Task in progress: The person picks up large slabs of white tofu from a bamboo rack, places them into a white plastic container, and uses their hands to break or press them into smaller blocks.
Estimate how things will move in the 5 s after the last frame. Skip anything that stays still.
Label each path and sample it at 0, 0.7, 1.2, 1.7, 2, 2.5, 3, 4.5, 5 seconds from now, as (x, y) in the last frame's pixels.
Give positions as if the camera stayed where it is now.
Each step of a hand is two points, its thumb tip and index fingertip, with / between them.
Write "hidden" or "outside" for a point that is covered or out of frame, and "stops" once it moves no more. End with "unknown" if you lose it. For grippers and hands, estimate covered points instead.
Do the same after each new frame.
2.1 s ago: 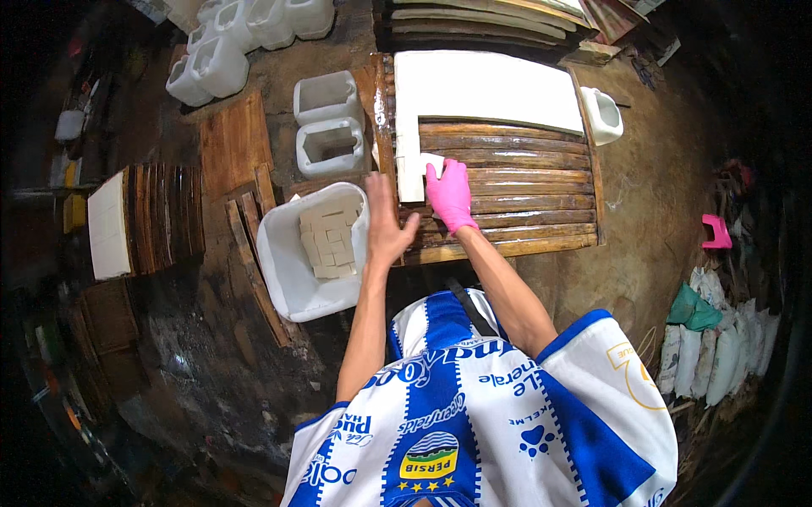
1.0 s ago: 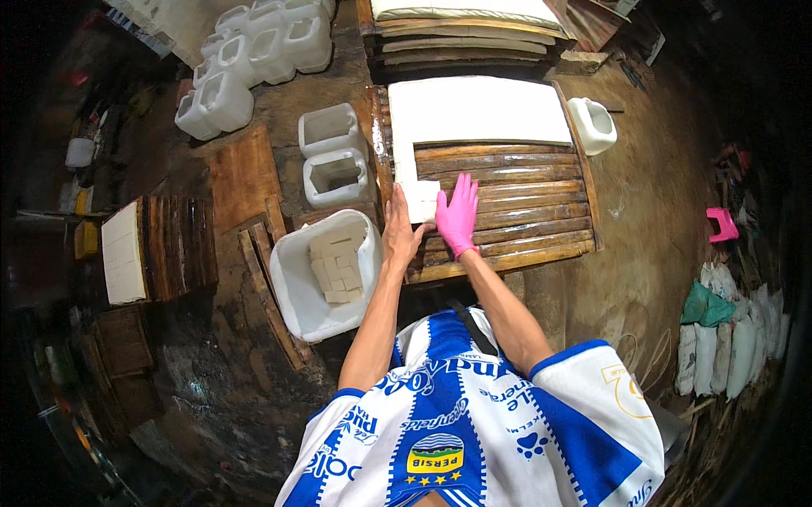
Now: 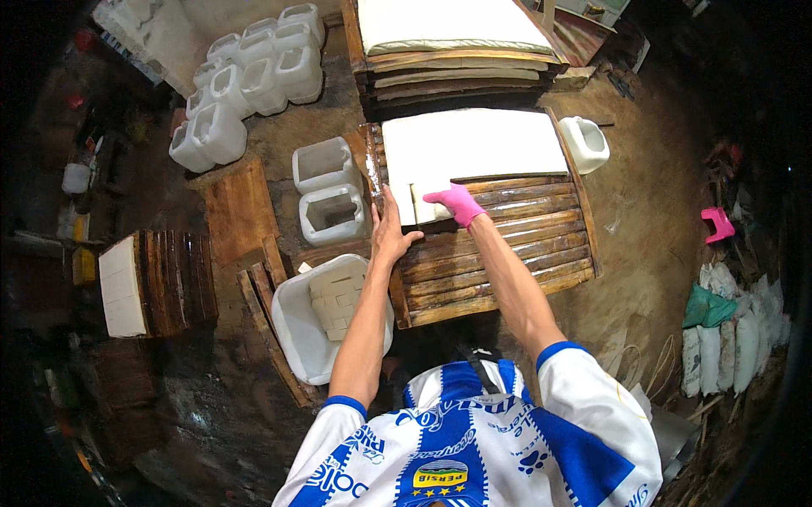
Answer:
bunch of small white tofu blocks: (428, 205) (443, 227) (344, 318) (387, 322) (377, 315) (375, 317) (392, 314) (377, 315) (327, 315)
left hand: (424, 231)/(384, 187) (451, 255)/(401, 222) (336, 324)/(352, 317) (264, 358)/(259, 346) (269, 357)/(262, 348) (269, 355)/(263, 346) (268, 352)/(267, 343) (271, 346)/(267, 339) (266, 369)/(259, 372)
right hand: (426, 197)/(425, 188) (458, 189)/(421, 201) (326, 309)/(333, 315) (371, 289)/(380, 285) (369, 299)/(378, 294) (366, 301)/(375, 295) (386, 292)/(389, 284) (379, 305)/(382, 295) (467, 204)/(461, 201)

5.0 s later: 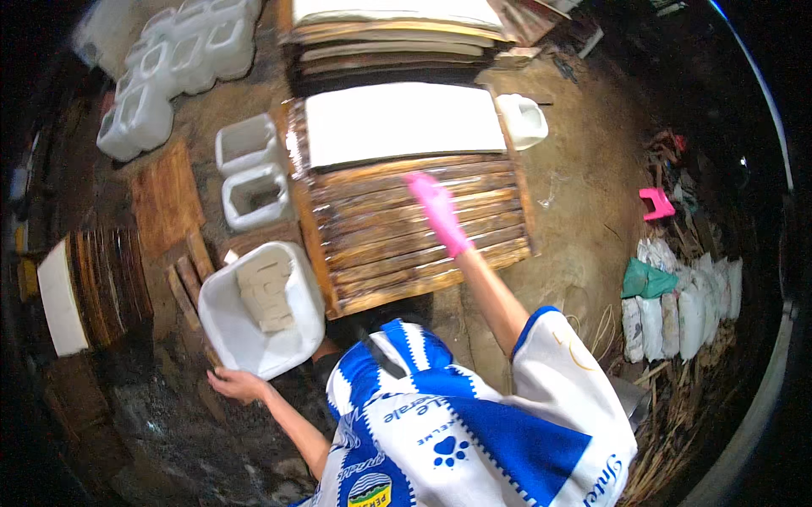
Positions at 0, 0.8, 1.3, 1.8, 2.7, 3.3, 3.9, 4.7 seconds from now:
large white tofu slab: hidden (474, 133) (465, 144) (472, 144) (466, 130) (466, 153) (344, 268) (299, 307)
left hand: (216, 369)/(209, 372) (264, 398)/(256, 400) (256, 387)/(247, 386) (254, 382)/(244, 380) (263, 413)/(254, 412) (266, 353)/(251, 347) (315, 271)/(281, 282) (221, 332)/(206, 321)
right hand: (416, 189)/(409, 186) (492, 122)/(476, 125) (491, 128)/(463, 122) (508, 129)/(478, 121) (501, 114)/(469, 108) (499, 142)/(468, 133) (353, 245)/(325, 257) (294, 249)/(299, 253)

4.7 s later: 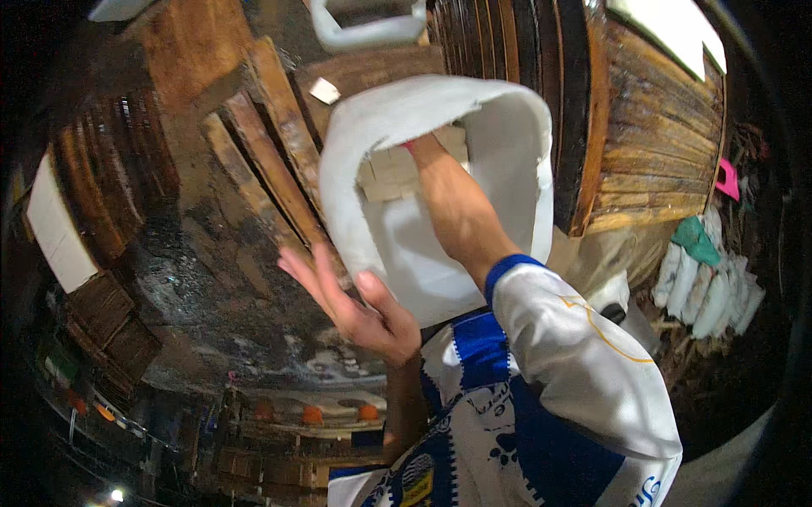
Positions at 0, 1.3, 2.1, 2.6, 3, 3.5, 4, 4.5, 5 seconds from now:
large white tofu slab: (403, 165) (391, 151) (390, 146) (390, 146) (390, 146) hidden hidden hidden hidden
small white tofu slab: hidden hidden (660, 25) (660, 25) (703, 103) (413, 154) (437, 149) hidden hidden
left hand: (370, 277)/(317, 250) (353, 254)/(306, 236) (366, 293)/(327, 304) (397, 346)/(373, 350) (343, 329)/(316, 329) (333, 277)/(323, 261) (328, 273)/(318, 256) (318, 278)/(309, 266) (352, 318)/(328, 309)
right hand: (417, 86)/(415, 91) (329, 141)/(327, 125) (694, 47)/(686, 34) (654, 9)/outside (687, 113)/(683, 87) (397, 148)/(401, 132) (423, 87)/(428, 79) (413, 160)/(396, 162) (635, 1)/outside

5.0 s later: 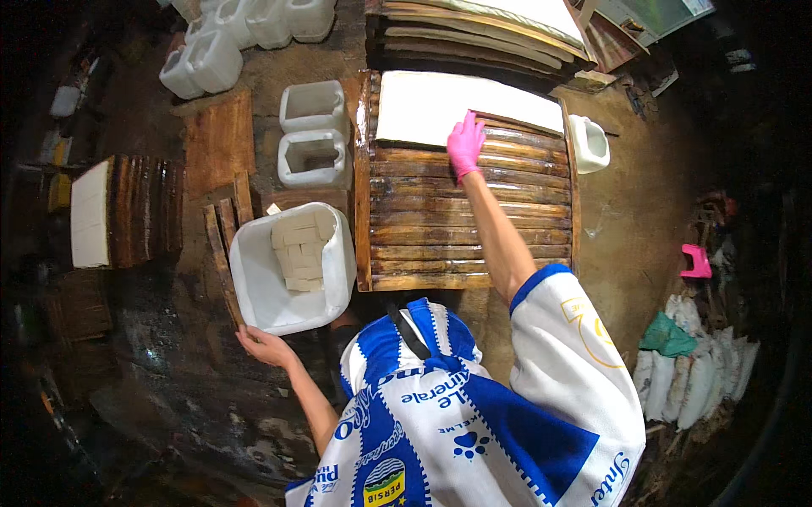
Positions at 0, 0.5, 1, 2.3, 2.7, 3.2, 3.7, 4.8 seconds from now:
wide white tofu slab: (429, 128) (415, 129) (416, 133) (313, 277) (322, 280) (321, 278) (309, 262) hidden
rectangular white tofu slab: (533, 112) (533, 112) (533, 112) (533, 112) (533, 112) (533, 112) (533, 112) (510, 112)
left hand: (247, 329)/(240, 327) (269, 340)/(254, 338) (393, 152)/(380, 108) (273, 281)/(284, 269) (231, 283)/(214, 275) (239, 278)/(224, 270) (241, 277)/(230, 272) (276, 352)/(255, 358)
right hand: (462, 125)/(474, 114) (453, 112)/(428, 113) (452, 107)/(427, 106) (291, 247)/(301, 243) (282, 253)/(293, 242) (299, 256)/(306, 256) (281, 281)/(283, 281) (539, 111)/(536, 108)

